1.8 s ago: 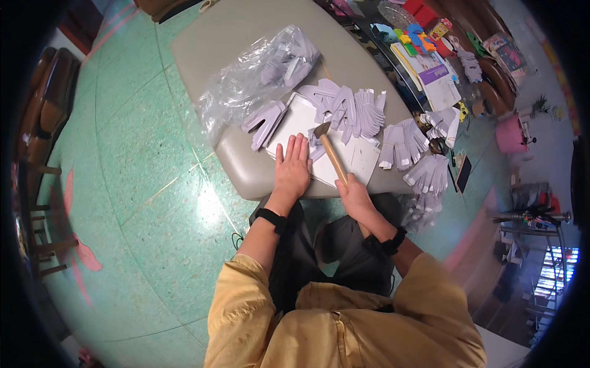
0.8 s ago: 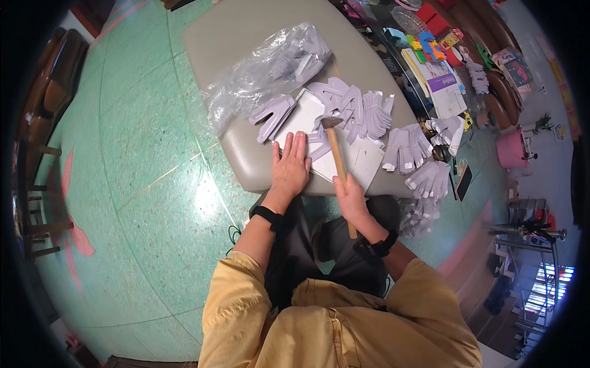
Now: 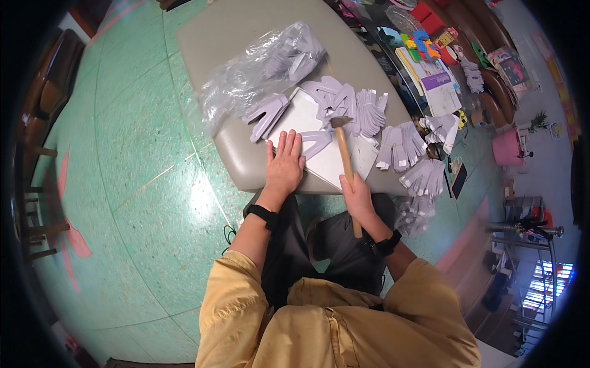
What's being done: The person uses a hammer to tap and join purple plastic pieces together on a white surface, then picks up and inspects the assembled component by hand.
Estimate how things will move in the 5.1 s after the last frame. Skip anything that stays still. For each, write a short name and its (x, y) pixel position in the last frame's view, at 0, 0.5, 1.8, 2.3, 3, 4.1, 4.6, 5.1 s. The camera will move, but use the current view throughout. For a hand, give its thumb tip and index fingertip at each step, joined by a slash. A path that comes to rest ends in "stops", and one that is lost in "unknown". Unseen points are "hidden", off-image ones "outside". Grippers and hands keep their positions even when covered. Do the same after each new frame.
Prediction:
wooden-handled hammer: (347, 164) (350, 177) (334, 180) (333, 179) (335, 167) (327, 166) (348, 164) (343, 169)
right hand: (339, 178)/(345, 183) (342, 191)/(347, 197) (330, 193)/(333, 204) (334, 190)/(332, 205) (337, 172)/(336, 190) (324, 174)/(326, 188) (345, 175)/(342, 193) (343, 182)/(344, 196)

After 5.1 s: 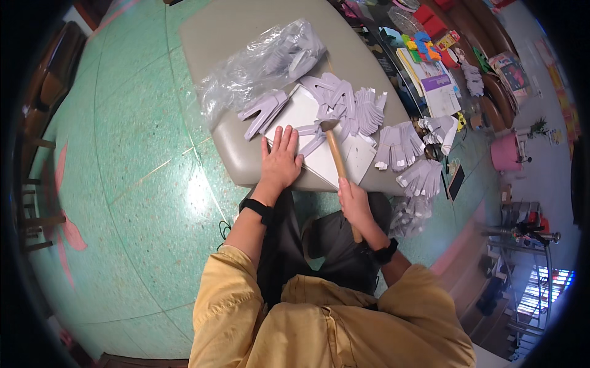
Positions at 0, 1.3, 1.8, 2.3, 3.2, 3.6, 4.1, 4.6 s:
wooden-handled hammer: (340, 167) (328, 165) (324, 160) (342, 155) (337, 177) (349, 164) (338, 157) (342, 162)
purple V-shaped piece: (314, 136) (310, 139) (315, 135) (315, 135) (314, 136) (315, 140) (301, 163) (307, 189)
right hand: (340, 180)/(340, 194) (331, 171)/(331, 187) (323, 171)/(324, 187) (342, 167)/(337, 184) (334, 188)/(334, 204) (347, 182)/(348, 186) (342, 174)/(345, 163) (331, 211)/(326, 212)

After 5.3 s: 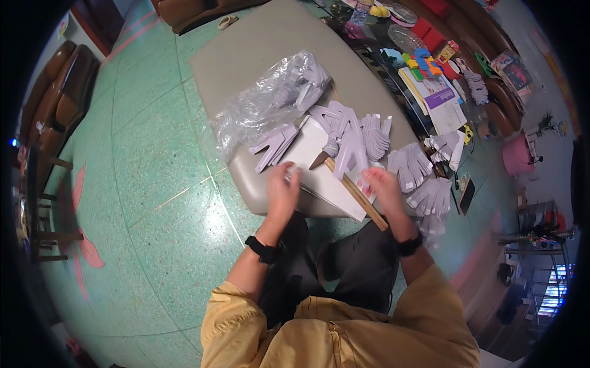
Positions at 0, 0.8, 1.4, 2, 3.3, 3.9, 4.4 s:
wooden-handled hammer: (352, 188) (362, 179) (372, 187) (356, 192) (351, 186) (353, 187) (361, 192)
purple V-shaped piece: (278, 141) (283, 143) (336, 167) stops
left hand: (302, 173)/(292, 163) (275, 181)/(272, 171) (322, 182)/(321, 162) (323, 182)/(320, 163) (321, 183)/(314, 157) stops
right hand: (365, 173)/(361, 174) (360, 203)/(364, 196) (370, 204)/(364, 218) (355, 203)/(354, 219) (353, 200)/(353, 216) (352, 200)/(350, 216) (359, 205)/(356, 221)

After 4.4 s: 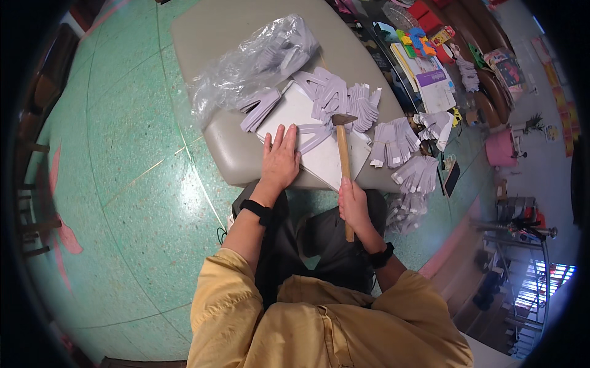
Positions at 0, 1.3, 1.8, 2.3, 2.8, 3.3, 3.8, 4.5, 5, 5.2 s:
wooden-handled hammer: (345, 164) (334, 164) (331, 158) (336, 160) (338, 167) (328, 172) (333, 162) (361, 171) (358, 179) (356, 180)
purple V-shaped piece: (318, 133) (311, 135) (313, 136) (315, 133) (311, 134) (306, 136) (309, 135) (311, 133) (335, 94) (335, 94)
right hand: (342, 177)/(339, 195) (335, 174)/(333, 187) (330, 170)/(329, 185) (331, 173)/(330, 188) (335, 180)/(334, 193) (329, 188)/(329, 202) (335, 174)/(332, 190) (361, 180)/(355, 198) (358, 189)/(353, 207) (357, 189)/(352, 207)

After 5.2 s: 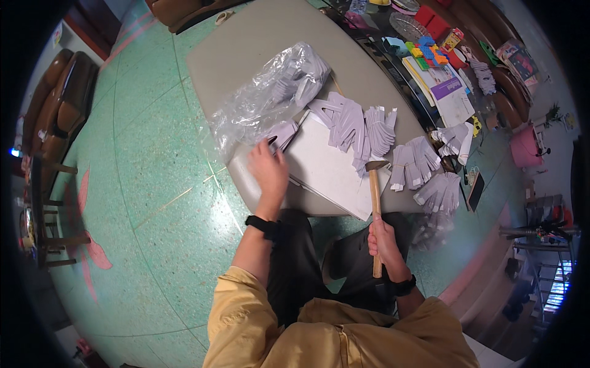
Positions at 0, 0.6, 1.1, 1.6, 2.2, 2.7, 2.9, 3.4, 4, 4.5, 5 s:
wooden-handled hammer: (376, 205) (369, 204) (348, 192) (352, 184) (342, 189) (338, 185) (347, 186) (349, 195) (348, 200) (341, 187) (349, 186)
purple V-shaped piece: (283, 133) (316, 152) (326, 165) (325, 165) (325, 166) (324, 166) (324, 164) (320, 165) (323, 165) (325, 164) (328, 164)
left hand: (283, 149)/(273, 139) (312, 175)/(306, 167) (317, 177)/(308, 156) unknown
right hand: (378, 214)/(373, 232) (371, 215)/(368, 233) (351, 203)/(353, 212) (352, 200)/(350, 216) (348, 197)/(347, 211) (340, 200)/(342, 213) (348, 198)/(347, 215) (353, 207)/(354, 219) (350, 214)/(350, 229) (344, 197)/(348, 211) (351, 195)/(351, 211)

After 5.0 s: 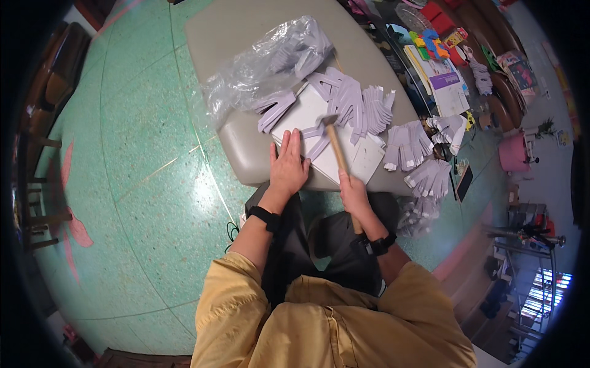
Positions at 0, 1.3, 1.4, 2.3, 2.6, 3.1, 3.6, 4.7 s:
wooden-handled hammer: (340, 162) (347, 176) (359, 178) (366, 185) (363, 187) (362, 186) (340, 168) (343, 167)
purple V-shaped piece: (320, 139) (319, 136) (319, 136) (345, 97) stops
purple V-shaped piece: hidden (276, 107) (276, 107) (276, 108) (275, 105) (320, 136) hidden (324, 144)
left hand: (306, 160)/(295, 131) (304, 144)/(300, 128) (301, 139)/(298, 132) (268, 131)/(263, 122) (264, 130)/(262, 122) (310, 158)/(311, 143) unknown
right hand: (343, 170)/(341, 188) (347, 192)/(346, 205) (356, 191)/(353, 207) (368, 196)/(363, 214) (366, 198)/(361, 216) (364, 196)/(360, 215) (343, 179)/(345, 191) (341, 180)/(340, 195)

